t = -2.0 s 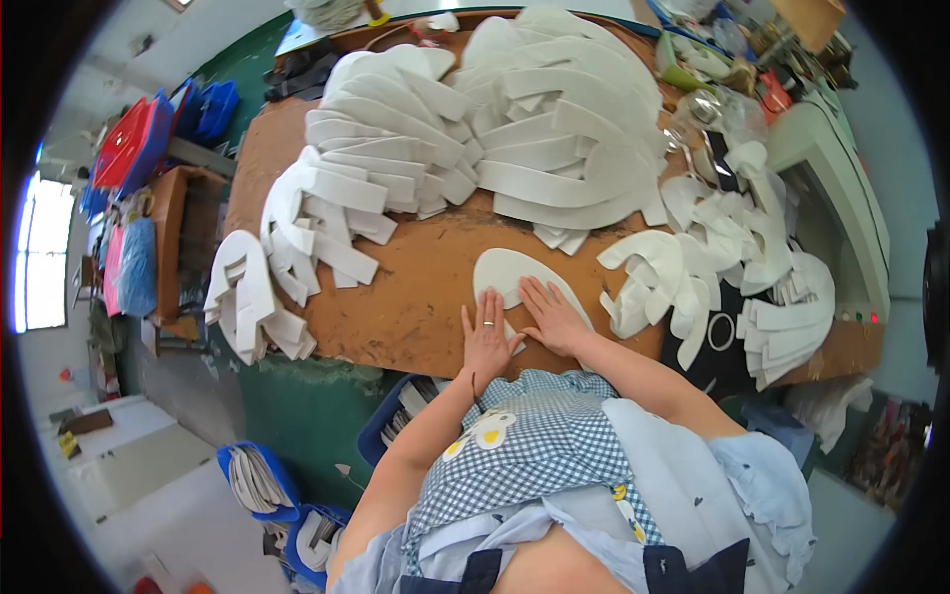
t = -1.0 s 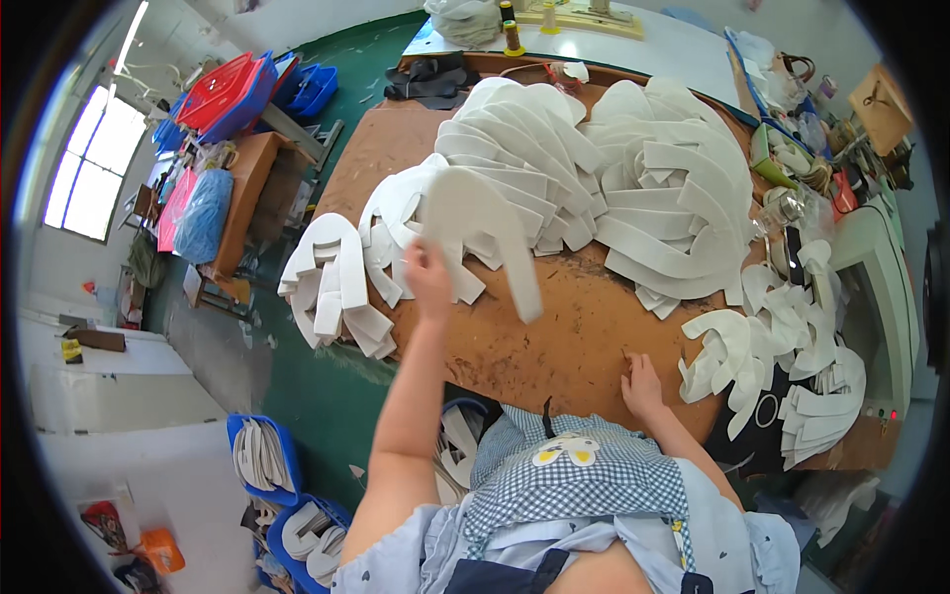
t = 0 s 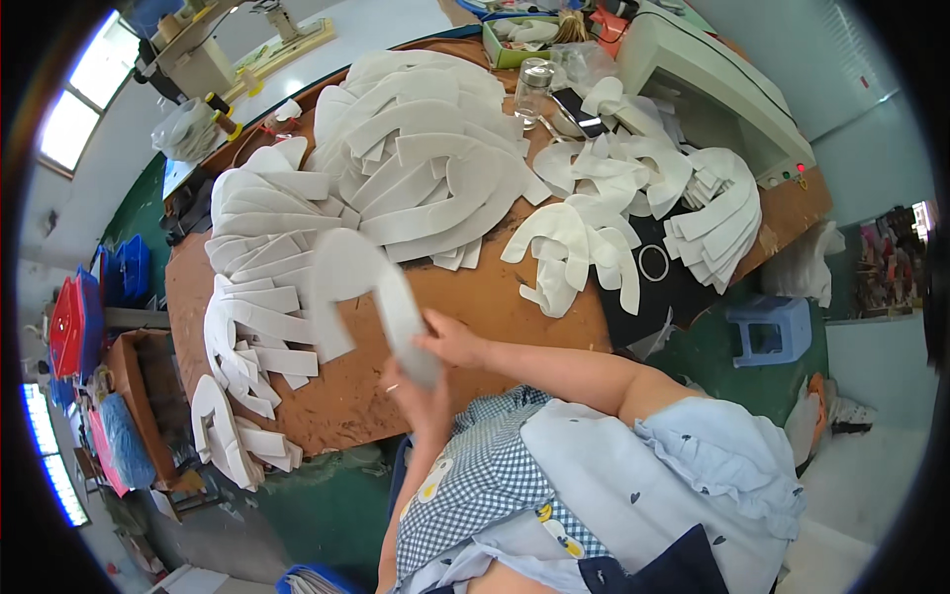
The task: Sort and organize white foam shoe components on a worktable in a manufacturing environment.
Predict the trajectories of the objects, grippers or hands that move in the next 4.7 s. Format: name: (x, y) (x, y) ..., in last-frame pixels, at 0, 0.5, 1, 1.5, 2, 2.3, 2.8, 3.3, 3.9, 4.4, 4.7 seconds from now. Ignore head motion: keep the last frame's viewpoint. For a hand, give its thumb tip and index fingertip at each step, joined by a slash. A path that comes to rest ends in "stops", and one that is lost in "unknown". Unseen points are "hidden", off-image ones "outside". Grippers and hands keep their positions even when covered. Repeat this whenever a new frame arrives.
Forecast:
white U-shaped foam piece: (364, 279) (455, 312) (444, 306) stops
thin white U-shaped liner: (554, 230) (554, 230) (555, 226) (552, 225) (460, 290) (442, 324) (423, 312) (421, 313) (418, 317) (421, 309) (429, 304)
left hand: (427, 366)/(386, 359) (440, 370)/(402, 352) (443, 371)/(406, 351) (445, 371)/(409, 352) (454, 346)/(405, 320) (446, 350)/(447, 350) (420, 338)/(418, 350) (419, 338)/(417, 351) (424, 355)/(425, 366) (451, 347)/(435, 309) (458, 347)/(436, 309)
right hand: (420, 333)/(416, 316) (513, 305)/(512, 296) (571, 230)/(581, 223) (570, 243)/(580, 230) (494, 279)/(492, 268) (467, 311)/(468, 304) (436, 299)/(443, 294) (434, 297)/(442, 296) (432, 297)/(441, 295) (458, 298)/(464, 285) (481, 301)/(487, 288)

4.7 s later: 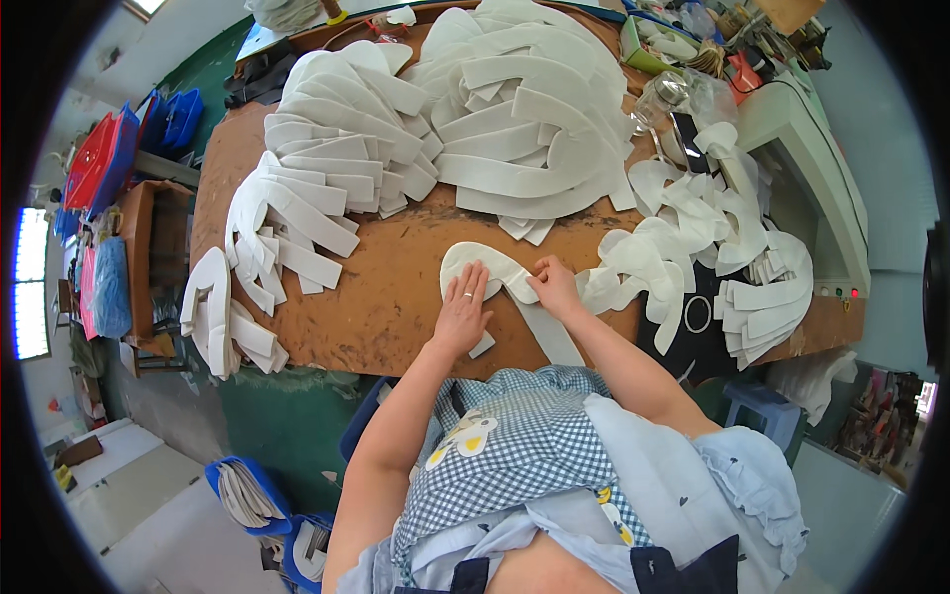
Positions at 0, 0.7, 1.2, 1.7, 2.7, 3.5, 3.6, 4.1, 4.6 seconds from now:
white U-shaped foam piece: (500, 270) (500, 270) (500, 270) (480, 277) (480, 280) (467, 287) (467, 288) (479, 290) (501, 270)
thin white U-shaped liner: (481, 261) (482, 263) (482, 263) (482, 282) (472, 276) (471, 282) (471, 283) (474, 301) (294, 304)
left hand: (489, 314)/(485, 269) (490, 287)/(481, 249) (492, 350)/(472, 308) (512, 319)/(506, 292) (491, 297)/(491, 294) (482, 296)/(483, 299) (481, 296)/(482, 300) (468, 300)/(471, 299) (281, 322)/(288, 309)
right hand: (528, 278)/(538, 268) (507, 319)/(509, 272) (528, 320)/(538, 288) (526, 311)/(530, 293) (513, 297)/(510, 279) unknown

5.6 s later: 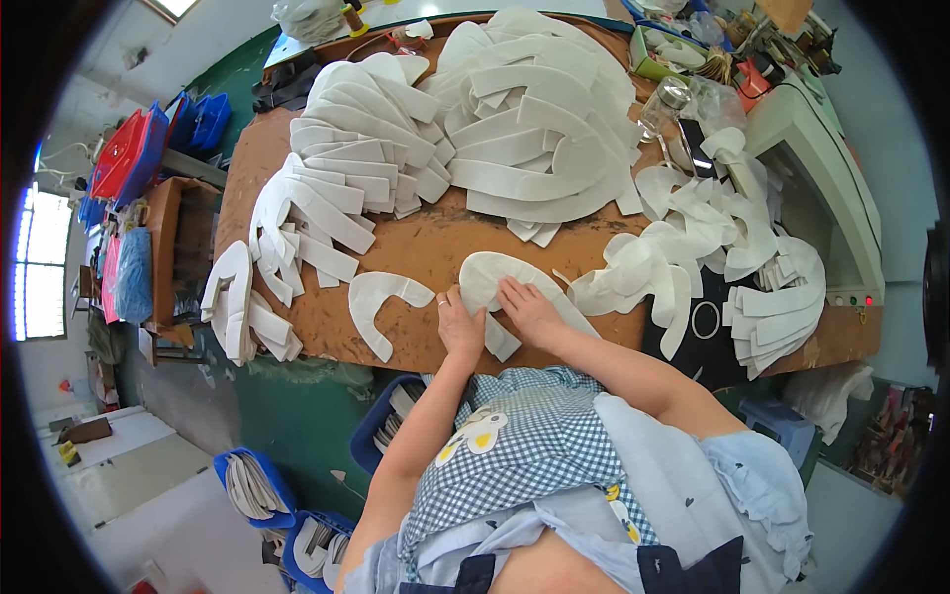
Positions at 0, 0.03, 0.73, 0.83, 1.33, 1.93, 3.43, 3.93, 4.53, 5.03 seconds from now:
left hand: (481, 311)/(457, 291) (481, 311)/(458, 290) (474, 306)/(468, 306) (471, 306)/(464, 307) (464, 310)/(460, 309) (468, 298)/(469, 296) (486, 289)/(479, 285) (463, 288)/(459, 285) (452, 305)/(427, 289) (459, 307)/(443, 289)
right hand: (513, 318)/(501, 292) (514, 319)/(502, 293) (475, 293)/(485, 287) (477, 300)/(483, 289) (482, 310)/(480, 293) (479, 293)/(486, 289) (489, 275)/(492, 276) (507, 280)/(505, 283) (661, 228)/(663, 220) (515, 309)/(512, 279)

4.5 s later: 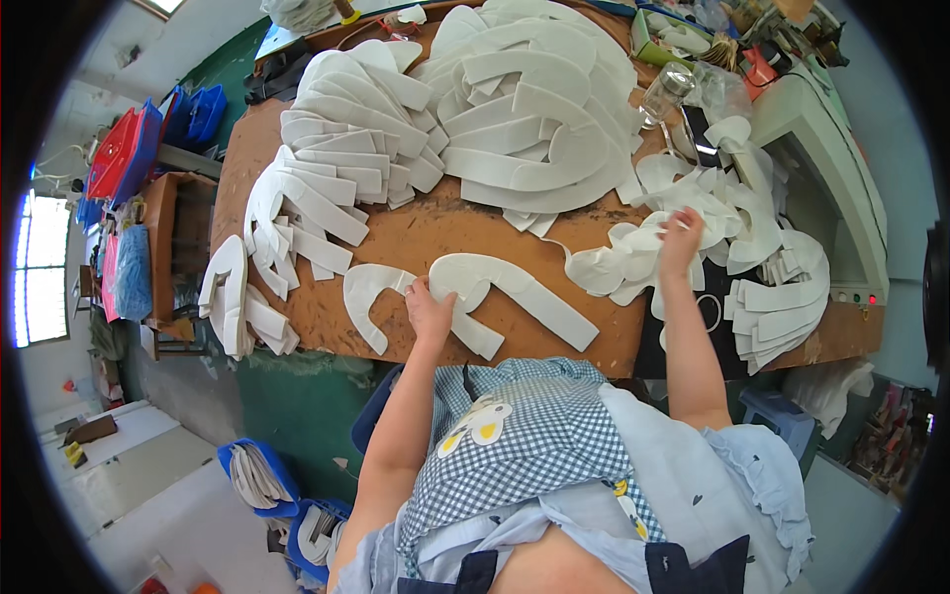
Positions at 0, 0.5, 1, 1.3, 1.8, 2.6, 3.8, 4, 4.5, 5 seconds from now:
white U-shaped foam piece: (482, 276) (481, 279) (486, 282) (482, 290) (269, 197) (296, 207) (303, 205) stops
white U-shaped foam piece: hidden hidden hidden hidden (469, 284) (461, 251) stops
thin white U-shaped liner: (371, 284) (371, 284) (371, 284) (371, 284) (371, 284) (371, 284) (434, 268) (445, 277) (459, 271) (450, 255)
left hand: (450, 296)/(425, 280) (457, 298)/(440, 280) (465, 299)/(452, 284) (473, 308)/(465, 300) (237, 214)/(239, 205) (316, 218)/(293, 199) (410, 290)/(412, 279) (432, 300)/(433, 292) (441, 287)/(442, 293) (437, 273)/(433, 281)
right hand: (664, 219)/(667, 212) (515, 300)/(511, 270) (508, 303)/(506, 292) (513, 275)/(517, 278) (526, 326)/(515, 300) (496, 303)/(507, 266) (471, 255)/(473, 251) (472, 255)/(461, 262) (478, 258)/(485, 256) (463, 242)/(475, 239)

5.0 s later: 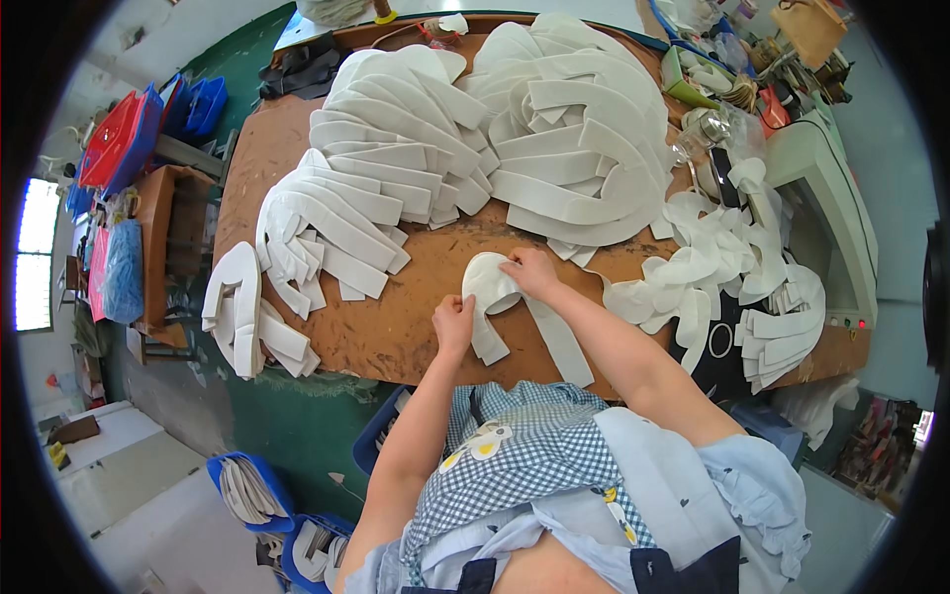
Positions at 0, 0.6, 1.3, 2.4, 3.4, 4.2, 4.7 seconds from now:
thin white U-shaped liner: (488, 279) (489, 278) (484, 283) (511, 272) (517, 286) stops
left hand: (472, 296)/(465, 304) (470, 294)/(463, 303) (473, 328)/(473, 337) (516, 331)/(514, 277) (527, 321)/(526, 275) (502, 349)/(496, 310) (505, 360)/(481, 309)
right hand: (500, 266)/(510, 263) (498, 265)/(509, 263) (498, 264)/(507, 259) (542, 291)/(547, 299) (547, 299)/(555, 282) (540, 350)/(544, 321) (548, 326)/(554, 312)

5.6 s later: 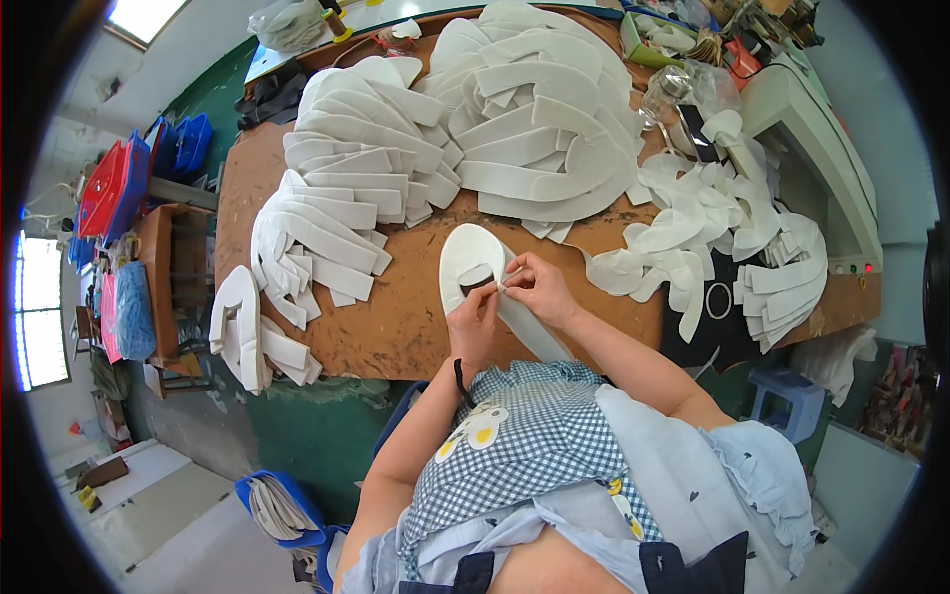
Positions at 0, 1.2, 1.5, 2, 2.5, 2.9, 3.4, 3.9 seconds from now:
white U-shaped foam piece: (478, 267) (492, 274) (493, 267) (492, 279) (503, 265) (504, 275) (497, 267) (279, 221)
thin white U-shaped liner: (475, 255) (431, 276) (452, 267) (486, 275) (375, 295) (377, 260) (409, 269) (440, 278)
left hand: (499, 298)/(493, 284) (354, 296)/(359, 294) (311, 291)/(315, 286) (474, 276)/(459, 273) (347, 298)/(349, 305) (382, 269)/(377, 275) (454, 278)/(451, 273) (258, 242)/(237, 249)
right hand: (508, 290)/(511, 273) (537, 290)/(538, 277) (545, 289)/(545, 279) (504, 279)/(518, 268) (514, 266)/(529, 266) (522, 270)/(521, 267) (547, 267)/(538, 283) (530, 315)/(525, 301)

